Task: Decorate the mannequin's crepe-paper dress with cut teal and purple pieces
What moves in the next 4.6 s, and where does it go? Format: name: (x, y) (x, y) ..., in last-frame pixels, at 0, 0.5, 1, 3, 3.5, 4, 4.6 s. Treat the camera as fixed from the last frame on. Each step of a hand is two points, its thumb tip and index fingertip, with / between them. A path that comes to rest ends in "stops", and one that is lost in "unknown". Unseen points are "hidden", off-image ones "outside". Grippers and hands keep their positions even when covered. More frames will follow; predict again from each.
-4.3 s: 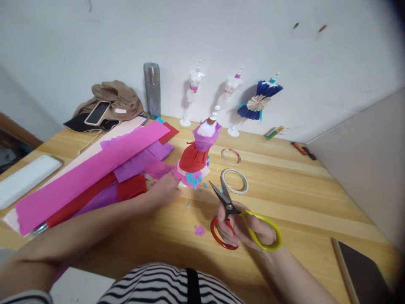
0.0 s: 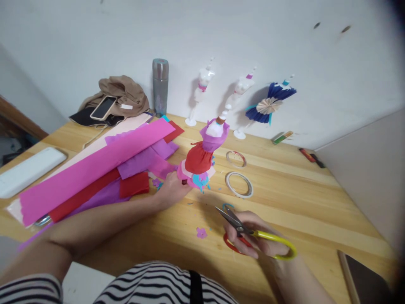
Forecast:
scissors with red and yellow handles: hidden (221, 218) (243, 198) (221, 197) stops
small mannequin in purple, red and pink crepe-paper dress: (201, 156) (204, 156) (197, 141) (201, 148) stops
left hand: (191, 184)/(187, 187) (195, 178)/(197, 180) (204, 181)/(200, 191) (195, 183)/(191, 193) (199, 181)/(186, 194) (197, 184)/(186, 194) (199, 183)/(194, 190)

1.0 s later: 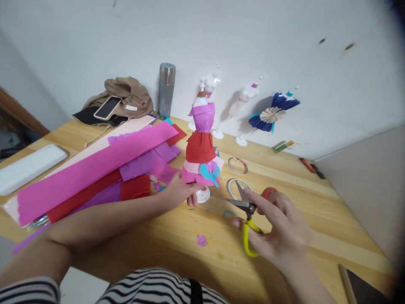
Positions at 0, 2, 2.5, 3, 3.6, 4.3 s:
scissors with red and yellow handles: (249, 208) (227, 205) stops
small mannequin in purple, red and pink crepe-paper dress: (201, 146) (204, 153) (204, 153) (204, 154) stops
left hand: (207, 186)/(202, 197) (197, 188)/(193, 199) (201, 187)/(188, 200) (199, 190)/(188, 200) (202, 189)/(196, 196) (202, 192)/(195, 200)
right hand: (235, 211)/(241, 188) (249, 216)/(212, 217) (251, 214)/(231, 229) (251, 214)/(221, 221) (247, 212)/(220, 219) (247, 216)/(220, 222)

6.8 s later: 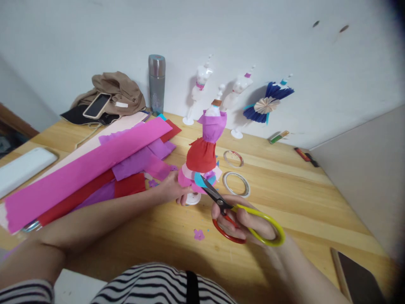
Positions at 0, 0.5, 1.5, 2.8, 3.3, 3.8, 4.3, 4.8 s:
scissors with red and yellow handles: (221, 203) (221, 204) (222, 207) (224, 211) (227, 221) (222, 206) stops
small mannequin in purple, red and pink crepe-paper dress: (202, 155) (204, 156) (207, 158) (209, 161) (205, 156) (204, 156) stops
left hand: (199, 190)/(189, 200) (198, 190)/(193, 200) (197, 194)/(191, 201) (197, 198)/(191, 200) (200, 195)/(191, 200) unknown
right hand: (239, 211)/(213, 219) (240, 216)/(213, 220) (240, 219)/(214, 221) (235, 220)/(214, 222) (227, 234)/(218, 235) (238, 220)/(213, 220) (237, 221)/(214, 222) (240, 221)/(216, 222)

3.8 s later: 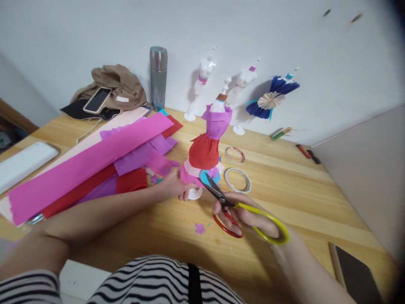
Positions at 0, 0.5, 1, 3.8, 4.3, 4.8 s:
scissors with red and yellow handles: (223, 200) (223, 203) (225, 201) (227, 204) (251, 216) (240, 222)
right hand: (240, 213)/(215, 213) (239, 214)/(215, 216) (242, 214)/(217, 216) (244, 220)/(218, 219) (263, 230)/(235, 226) (252, 238)/(231, 233)

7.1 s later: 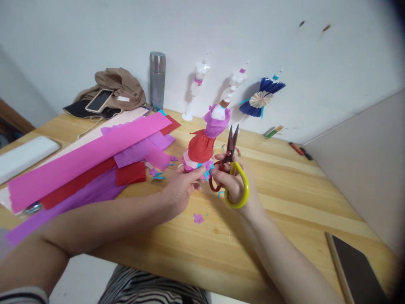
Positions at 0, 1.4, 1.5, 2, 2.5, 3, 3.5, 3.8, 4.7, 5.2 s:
scissors with red and yellow handles: hidden (229, 154) (231, 155) (233, 155) (228, 160) (226, 157) (228, 156) (245, 153) (226, 158) (226, 162)
left hand: (210, 166)/(204, 167) (209, 179)/(202, 177) (209, 178)/(201, 178) (212, 178)/(201, 179) (210, 178)/(204, 176) (207, 178)/(202, 177) (205, 179)/(199, 177) (205, 180)/(197, 180) (206, 179)/(199, 176) (209, 182)/(201, 177)

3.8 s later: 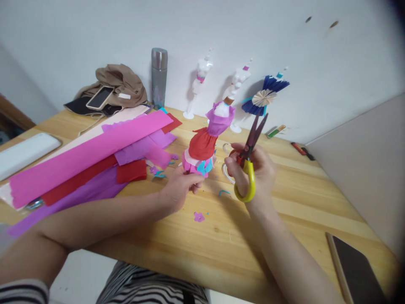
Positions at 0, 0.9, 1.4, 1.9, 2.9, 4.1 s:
scissors with red and yellow handles: (247, 152) (227, 157) (227, 161) (237, 162) (223, 179) (228, 194)
left hand: (206, 178)/(197, 179) (206, 177)/(200, 175) (210, 181)/(202, 175) (208, 183)/(200, 180) (204, 160)/(197, 168) (204, 162)/(199, 169)
right hand: (220, 157)/(230, 149) (209, 160)/(214, 153) (208, 163)/(213, 156) (212, 166)/(219, 157) (207, 194)/(207, 186) (223, 210)/(211, 198)

